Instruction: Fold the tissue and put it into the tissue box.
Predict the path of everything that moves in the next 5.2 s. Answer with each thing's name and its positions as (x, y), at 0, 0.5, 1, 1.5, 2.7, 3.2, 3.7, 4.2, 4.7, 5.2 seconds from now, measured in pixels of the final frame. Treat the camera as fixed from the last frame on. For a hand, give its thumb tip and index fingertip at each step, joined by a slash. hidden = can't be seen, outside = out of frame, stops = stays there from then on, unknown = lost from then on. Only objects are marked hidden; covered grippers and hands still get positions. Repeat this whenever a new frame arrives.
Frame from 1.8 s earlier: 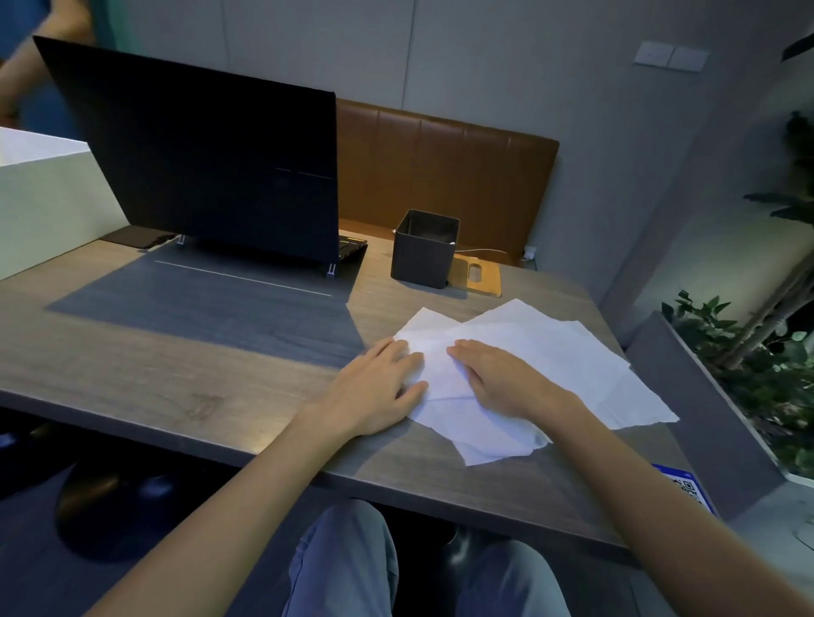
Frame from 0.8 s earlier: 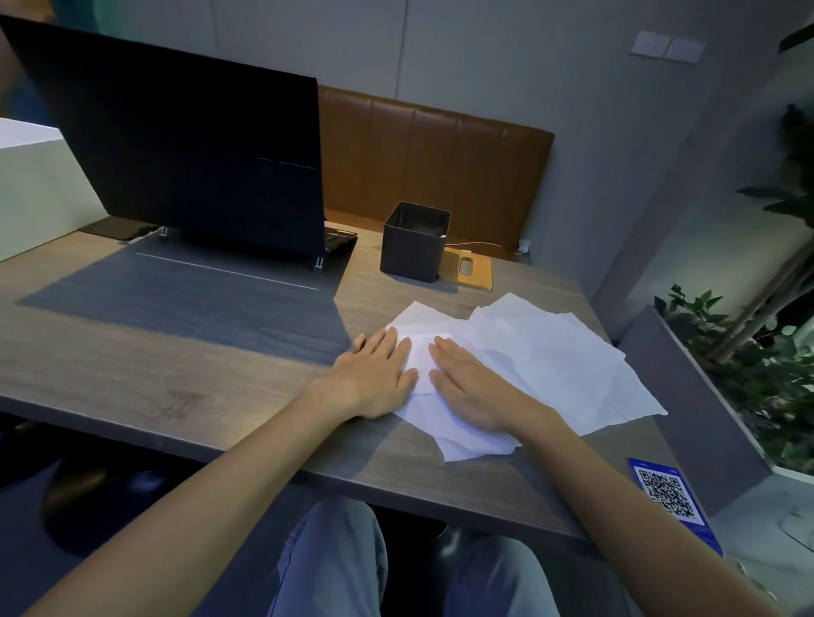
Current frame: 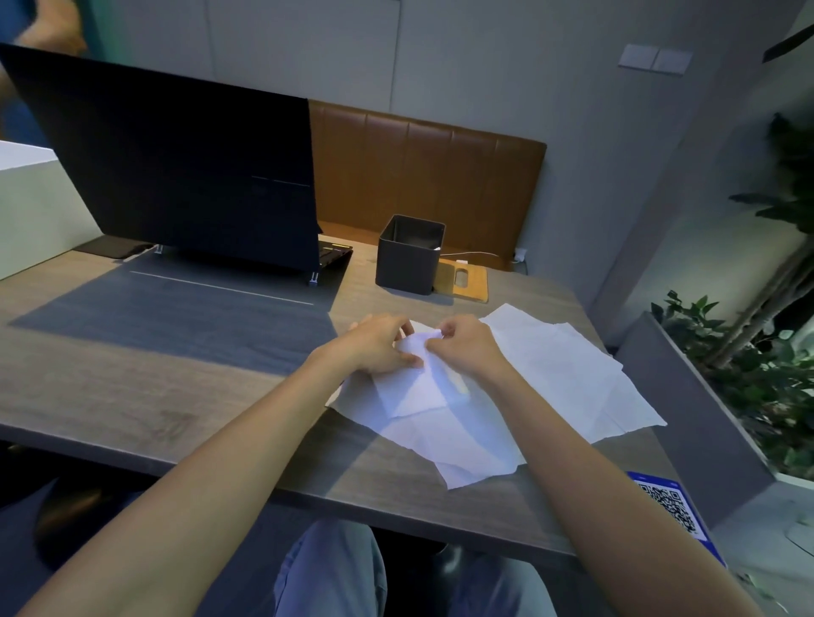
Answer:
white paper tissue: (422, 379) (450, 333) (460, 344) (443, 329) (447, 324) (442, 245) (415, 213) (416, 230) (409, 235) (409, 235)
left hand: (425, 358)/(413, 340) (448, 294)/(444, 306) (452, 282)/(450, 297) (440, 274)/(446, 279) (429, 254)/(437, 259) (410, 243)/(413, 240) (393, 212)/(390, 213) (400, 230)/(399, 223) (414, 219)/(409, 218) (472, 274)/(464, 274)
right hand: (430, 338)/(436, 344) (451, 286)/(449, 288) (453, 292)/(450, 293) (471, 280)/(459, 294) (473, 306)/(466, 310) (480, 263)/(487, 256) (445, 227)/(446, 222) (434, 246)/(429, 241) (431, 230)/(431, 231) (466, 287)/(464, 287)

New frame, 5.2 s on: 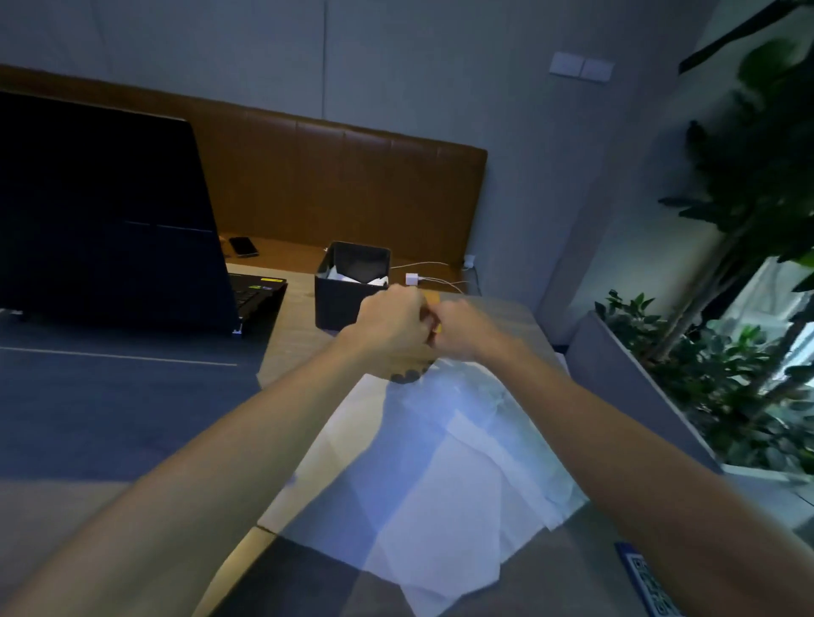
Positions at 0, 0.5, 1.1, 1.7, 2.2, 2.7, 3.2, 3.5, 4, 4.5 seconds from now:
white paper tissue: (490, 420) (475, 402) (467, 413) (459, 411) (456, 407) (458, 403) (468, 411) (471, 437) (477, 426) (461, 420)
left hand: (427, 315)/(418, 314) (463, 421)/(457, 406) (473, 406)/(465, 372) (458, 385)/(454, 358) (428, 348)/(423, 338) (423, 342)/(419, 342) (436, 380)/(437, 383) (426, 434)/(429, 438) (457, 425)/(456, 411) (444, 395)/(439, 389)
right hand: (422, 328)/(420, 326) (478, 401)/(486, 380) (479, 400)/(476, 372) (469, 398)/(472, 368) (494, 363)/(495, 347) (501, 345)/(499, 350) (525, 393)/(523, 394) (529, 446)/(526, 445) (508, 420)/(505, 421) (484, 394)/(481, 396)

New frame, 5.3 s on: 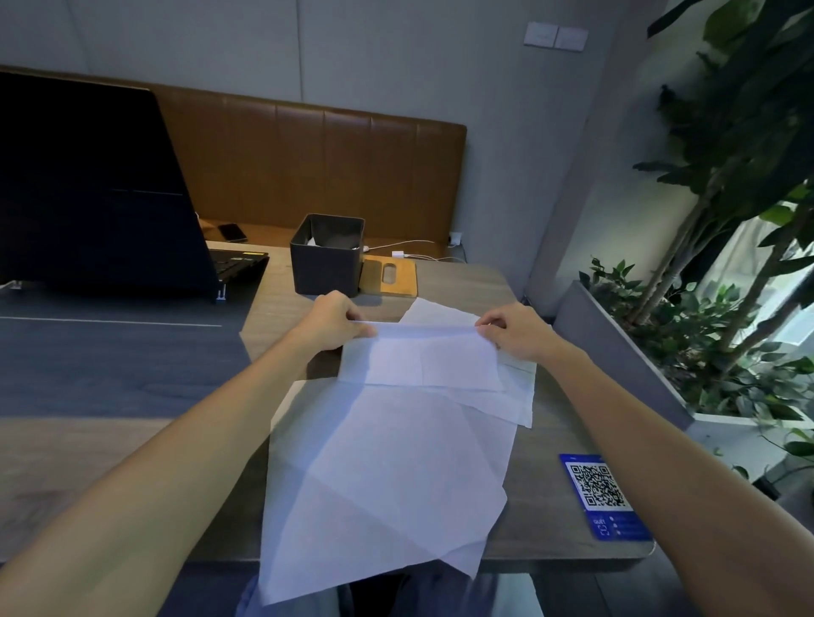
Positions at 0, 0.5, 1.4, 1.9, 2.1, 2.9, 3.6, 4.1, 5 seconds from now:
white paper tissue: (422, 356) (411, 361) (414, 360) (421, 357) (420, 356) (382, 354) (384, 354) (383, 335) (391, 335)
left hand: (373, 329)/(367, 328) (403, 358)/(403, 335) (382, 355)/(374, 329) (394, 366)/(399, 354) (397, 371)/(395, 361) (328, 334)/(335, 325) (376, 350)/(374, 328) (378, 323)/(361, 297) (369, 300)/(372, 305)
right hand: (482, 326)/(475, 329) (413, 357)/(414, 341) (443, 360)/(455, 335) (461, 335)/(465, 334) (469, 330)/(460, 336) (367, 301)/(366, 294) (393, 337)/(400, 326) (393, 310)/(398, 287) (410, 308)/(404, 310)

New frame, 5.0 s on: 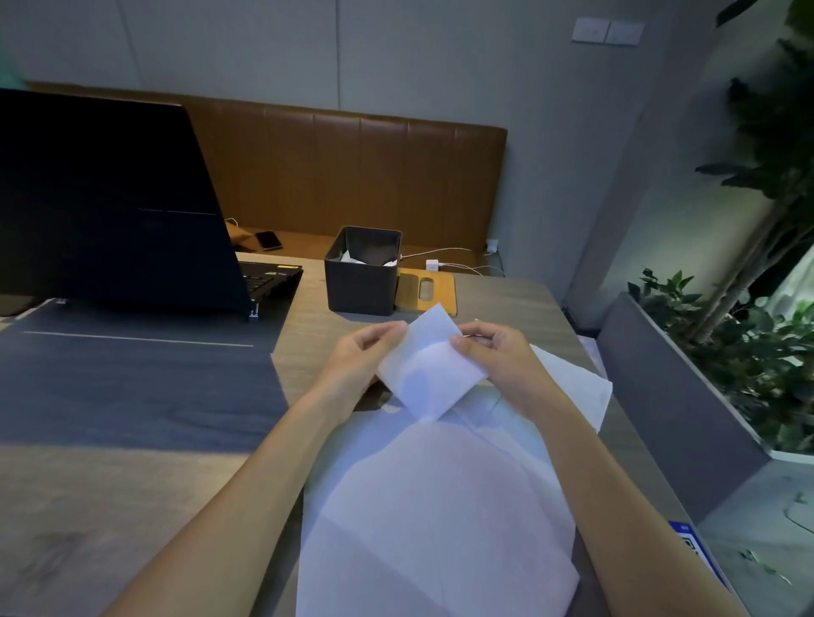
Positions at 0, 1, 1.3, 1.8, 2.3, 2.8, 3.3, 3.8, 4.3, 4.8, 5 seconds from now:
white paper tissue: (431, 364) (415, 379) (421, 384) (407, 359) (362, 259) (356, 234) (362, 252) (357, 257) stops
white paper tissue: (566, 388) (566, 388) (566, 388) (566, 388) (566, 388) (566, 388) (566, 388) (566, 388) (520, 366) (475, 390) (463, 401)
left hand: (408, 326)/(411, 330) (396, 323)/(402, 314) (404, 329)/(408, 315) (381, 323)/(385, 322) (345, 249)/(341, 239) (337, 228)/(336, 229) (354, 247)/(353, 235) (379, 222)/(369, 229) (441, 318)/(438, 321) (430, 386)/(412, 367) (437, 374)/(433, 346)
right hand: (453, 335)/(446, 336) (457, 329)/(448, 336) (435, 335)/(429, 341) (440, 344)/(433, 343) (411, 267)/(407, 270) (390, 243)/(394, 230) (389, 260)/(384, 247) (391, 241)/(395, 241) (444, 353)/(450, 346) (477, 377)/(482, 358) (468, 387)/(468, 359)

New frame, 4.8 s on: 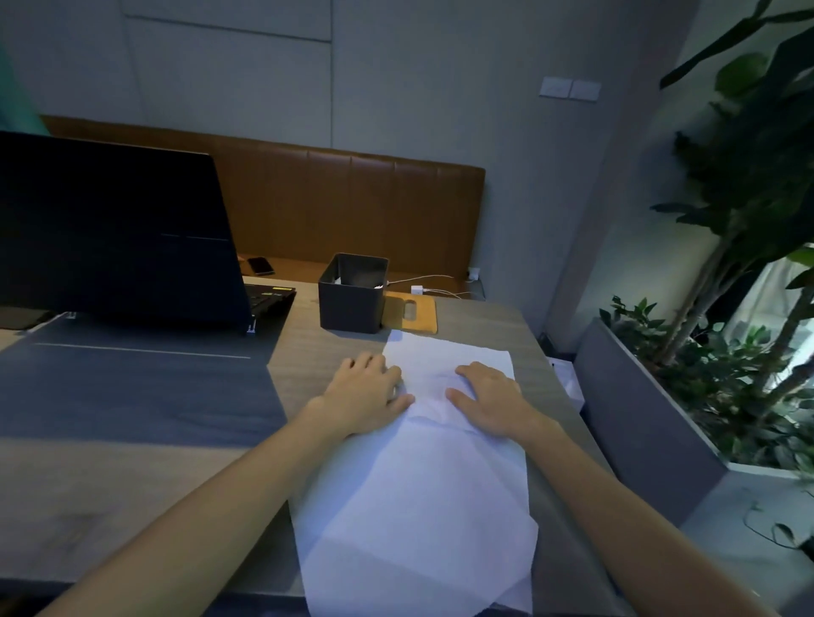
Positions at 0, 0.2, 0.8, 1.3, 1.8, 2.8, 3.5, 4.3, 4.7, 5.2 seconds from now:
white paper tissue: (439, 379) (430, 386) (447, 377) (450, 376) (451, 384) (459, 384) (457, 376) (458, 377) (455, 382) (442, 380)
pile of white tissues: (417, 515) (417, 515) (417, 515) (417, 515) (417, 515) (417, 515) (417, 515) (417, 515) (417, 515) (408, 497)
left hand: (409, 393)/(393, 378) (415, 382)/(413, 359) (443, 374)/(444, 350) (447, 372)/(450, 350) (449, 361)/(451, 339) (448, 358)/(445, 340) (436, 351)/(436, 337) (427, 360)/(430, 352) (433, 351)/(429, 357) (452, 440)/(432, 425)
right hand: (451, 386)/(456, 371) (443, 394)/(444, 371) (456, 369)/(463, 350) (453, 376)/(463, 349) (455, 360)/(457, 343) (485, 352)/(491, 337) (468, 334)/(470, 335) (493, 357)/(481, 355) (512, 377)/(492, 381) (461, 369)/(460, 367)

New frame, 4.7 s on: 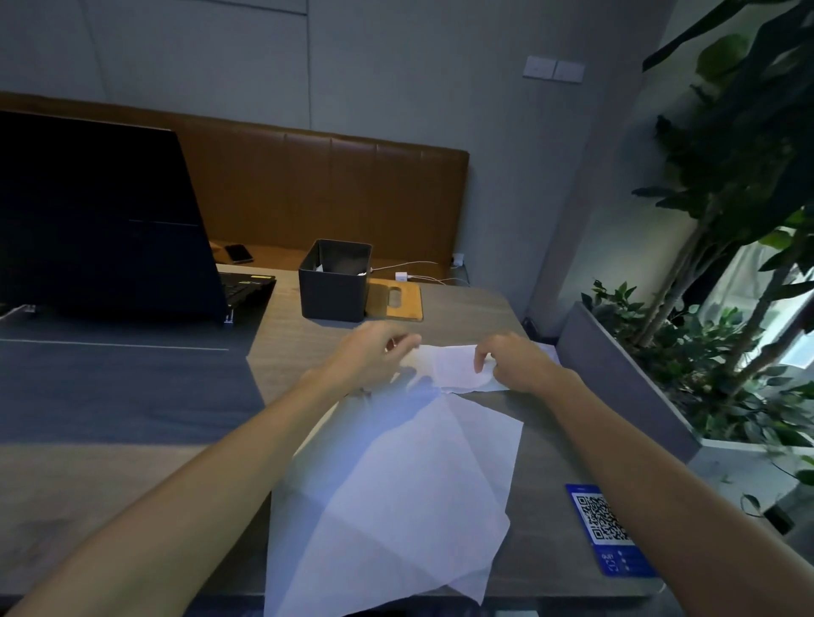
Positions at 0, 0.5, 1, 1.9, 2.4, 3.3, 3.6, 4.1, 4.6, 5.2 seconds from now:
white paper tissue: (443, 369) (429, 367) (427, 352) (442, 353) (446, 353) (452, 368) (448, 374) (440, 368) (434, 371) (436, 362)
pile of white tissues: (392, 494) (397, 484) (374, 441) (390, 462) stops
left hand: (419, 338)/(416, 345) (440, 428)/(419, 414) (428, 415)/(423, 380) (442, 362)/(425, 354) (446, 363)/(437, 338) (436, 348)/(434, 338) (440, 355)/(434, 345) (416, 335)/(414, 341) (407, 345)/(408, 342) (397, 333)/(397, 334)
right hand: (499, 363)/(479, 367) (449, 356)/(447, 354) (441, 335)/(442, 337) (458, 351)/(459, 336) (457, 352)/(462, 334) (476, 348)/(486, 334) (468, 352)/(471, 357) (479, 336)/(474, 329) (454, 342)/(450, 344) (474, 328)/(471, 334)

